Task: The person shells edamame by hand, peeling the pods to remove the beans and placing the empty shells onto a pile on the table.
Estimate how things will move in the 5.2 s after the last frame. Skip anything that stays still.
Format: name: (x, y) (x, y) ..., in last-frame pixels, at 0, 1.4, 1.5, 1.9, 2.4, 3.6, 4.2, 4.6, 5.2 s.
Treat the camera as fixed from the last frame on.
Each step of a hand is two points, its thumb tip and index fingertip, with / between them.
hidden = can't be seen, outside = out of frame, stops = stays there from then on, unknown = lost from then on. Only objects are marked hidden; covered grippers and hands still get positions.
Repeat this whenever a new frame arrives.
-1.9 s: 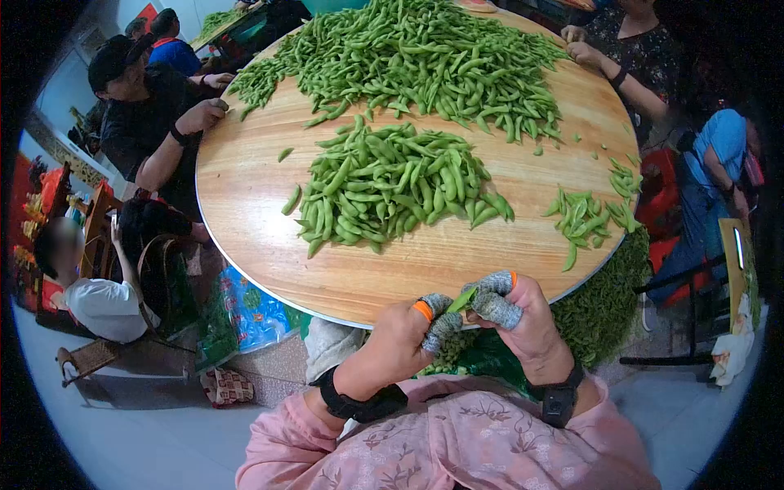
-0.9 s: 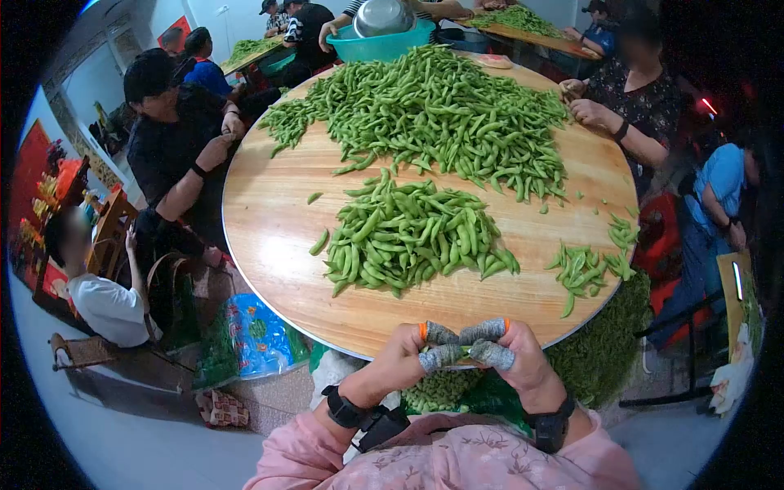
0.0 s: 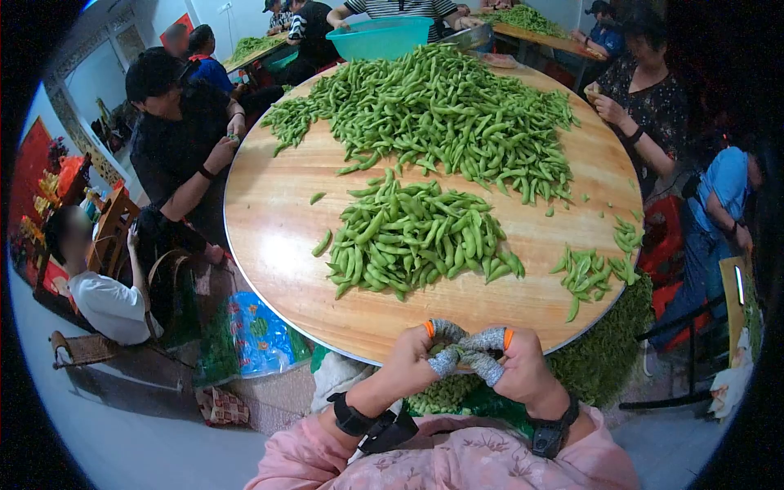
green edamame pod: (462, 352) (464, 340) (468, 333) (467, 337) (461, 346) hidden hidden hidden hidden
left hand: (460, 356)/(468, 341) (465, 354)/(464, 347) (447, 356)/(451, 343) (452, 349)/(456, 336) (449, 339)/(453, 340) (454, 267)/(443, 256) (443, 356)/(454, 338) (437, 364)/(445, 344) (440, 357)/(446, 335)
right hand: (471, 359)/(465, 350) (473, 343)/(469, 338) (471, 341)/(466, 336) (474, 343)/(468, 334) (465, 352)/(459, 341) (554, 348)/(552, 336) (483, 335)/(474, 335) (480, 338)/(474, 338) (474, 334)/(467, 333)

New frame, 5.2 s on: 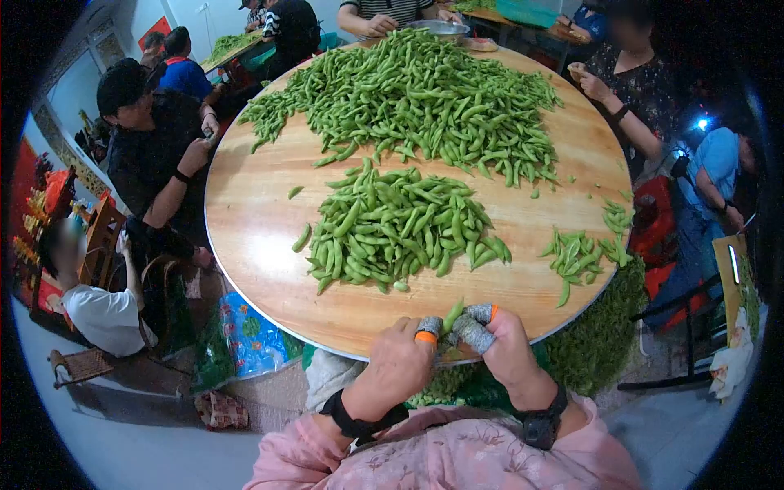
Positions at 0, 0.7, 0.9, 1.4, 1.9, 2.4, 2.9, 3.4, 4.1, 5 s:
green edamame pod: (452, 317) (442, 329) (442, 334) (441, 335) (439, 348) (572, 314) hidden hidden hidden hidden
green edamame pod: hidden hidden hidden hidden hidden hidden hidden (461, 326) (451, 335) (458, 353)
left hand: (427, 349)/(431, 327) (440, 339)/(433, 341) (431, 337)/(433, 351) (416, 334)/(415, 334) (430, 350)/(437, 350) (390, 305)/(387, 287) (443, 290)/(437, 279) (455, 331)/(453, 319) (432, 360)/(444, 330) (450, 351)/(455, 354)
right hand: (459, 325)/(452, 324) (451, 338)/(445, 336) (452, 339)/(445, 338) (453, 339)/(449, 336) (454, 354)/(447, 350) (581, 316)/(579, 309) (616, 323)/(619, 318) (489, 326)/(481, 312) (462, 341)/(456, 341) (466, 360)/(462, 354)

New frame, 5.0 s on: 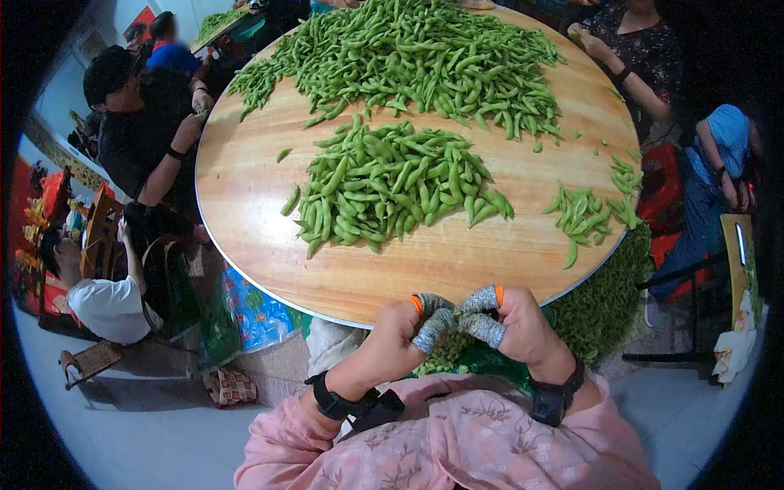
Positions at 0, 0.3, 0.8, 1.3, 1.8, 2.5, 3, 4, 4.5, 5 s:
green edamame pod: (456, 318) (473, 320) hidden hidden hidden hidden hidden hidden hidden hidden
green edamame pod: hidden hidden hidden hidden (449, 269) (454, 298) (446, 303) (426, 304) (439, 297) hidden
left hand: (446, 317)/(452, 320) (459, 318)/(471, 311) (449, 339)/(463, 319) (414, 300)/(420, 279) (435, 298)/(436, 291) (423, 330)/(421, 315) (433, 334)/(431, 322) (409, 277)/(428, 303) (433, 304)/(440, 306) (438, 326)/(442, 303)
right hand: (464, 326)/(460, 319) (482, 326)/(475, 316) (582, 262)/(578, 237) (485, 177)/(482, 174) (476, 275)/(474, 260) (474, 298)/(467, 298) (467, 299)/(460, 291) (460, 316)/(445, 297) (453, 308)/(443, 298) (565, 242)/(564, 224)

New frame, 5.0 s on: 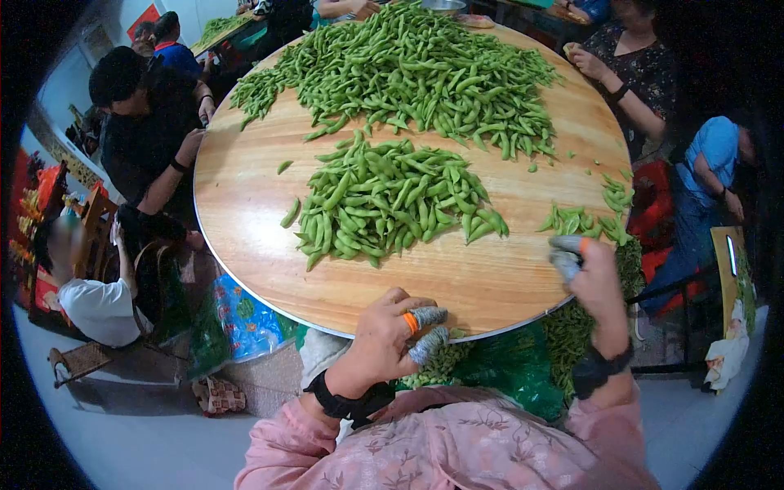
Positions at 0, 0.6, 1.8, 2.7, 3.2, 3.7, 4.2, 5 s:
green edamame pod: hidden (454, 284) (445, 303) (456, 320) (452, 317) (437, 320) (448, 352) hidden
green edamame pod: hidden (418, 300) (418, 300) (418, 300) (418, 300) (418, 300) (418, 300) (432, 288)
left hand: (436, 338)/(441, 316) (406, 293)/(413, 277) (429, 329)/(428, 317) (421, 349)/(432, 327) (427, 332)/(431, 319) (415, 311)/(426, 323) (443, 361)/(446, 351) (424, 305)/(408, 303)
right hand: (557, 259)/(557, 241) (480, 283)/(473, 273) (472, 305)/(463, 294) (472, 323)/(464, 322) (465, 325)/(454, 321) (455, 332)/(450, 321) (461, 364)/(451, 352) (525, 318)/(518, 303)

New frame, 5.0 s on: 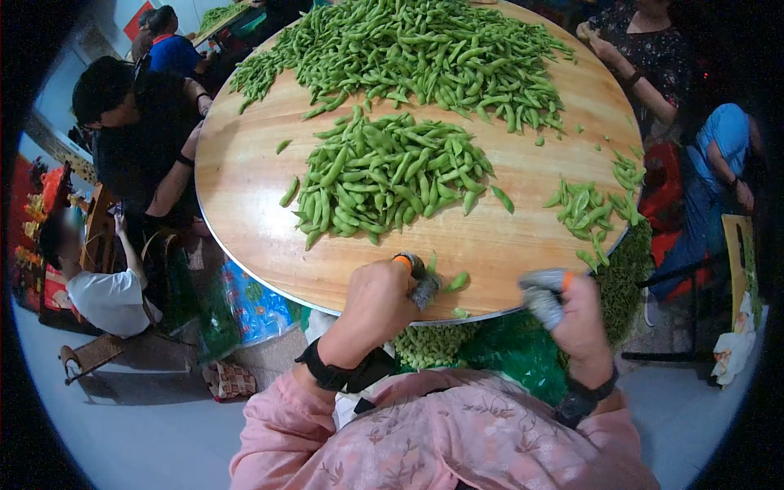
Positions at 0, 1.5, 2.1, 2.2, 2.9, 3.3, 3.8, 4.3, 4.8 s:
green edamame pod: (431, 266) (453, 294) (539, 324) hidden hidden hidden hidden hidden hidden
green edamame pod: (457, 283) (457, 283) (457, 283) (454, 286) (468, 302) (470, 301) (469, 297) (466, 302) (453, 301)
left hand: (425, 284)/(408, 282) (453, 319)/(448, 308) (438, 319)/(448, 302) (443, 297)/(444, 278) (452, 319)/(457, 288) (443, 324)/(452, 300) (442, 328)/(452, 303) (440, 332)/(452, 312) (451, 312)/(453, 309)
right hand: (531, 299)/(524, 283) (460, 305)/(455, 300) (550, 326)/(541, 314) (581, 315)/(573, 299) (481, 311)/(471, 298) (486, 306)/(476, 289) (484, 312)/(474, 310) (474, 315)/(471, 312) (465, 314)/(463, 305)

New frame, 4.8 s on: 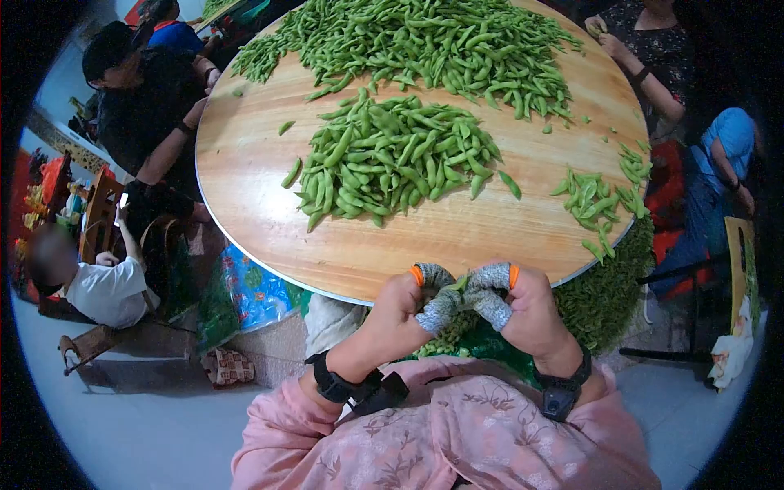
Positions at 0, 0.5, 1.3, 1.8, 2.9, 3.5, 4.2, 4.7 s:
green edamame pod: (461, 285) (601, 255) hidden hidden hidden hidden hidden hidden
green edamame pod: (510, 184) (510, 184) (478, 238) (445, 287) (437, 358) (423, 346) (474, 304) (472, 284)
left hand: (458, 297)/(460, 294) (453, 317)/(458, 303) (513, 193)/(509, 185) (435, 299)/(439, 268) (430, 365)/(425, 348) (415, 359)/(412, 348) (442, 319)/(457, 292) (446, 313)/(457, 288)
right hand: (473, 299)/(470, 290) (607, 266)/(610, 252) (569, 271)/(565, 254) (507, 287)/(500, 263) (463, 340)/(462, 323) (440, 345)/(436, 323) (487, 306)/(476, 292) (490, 296)/(475, 285)

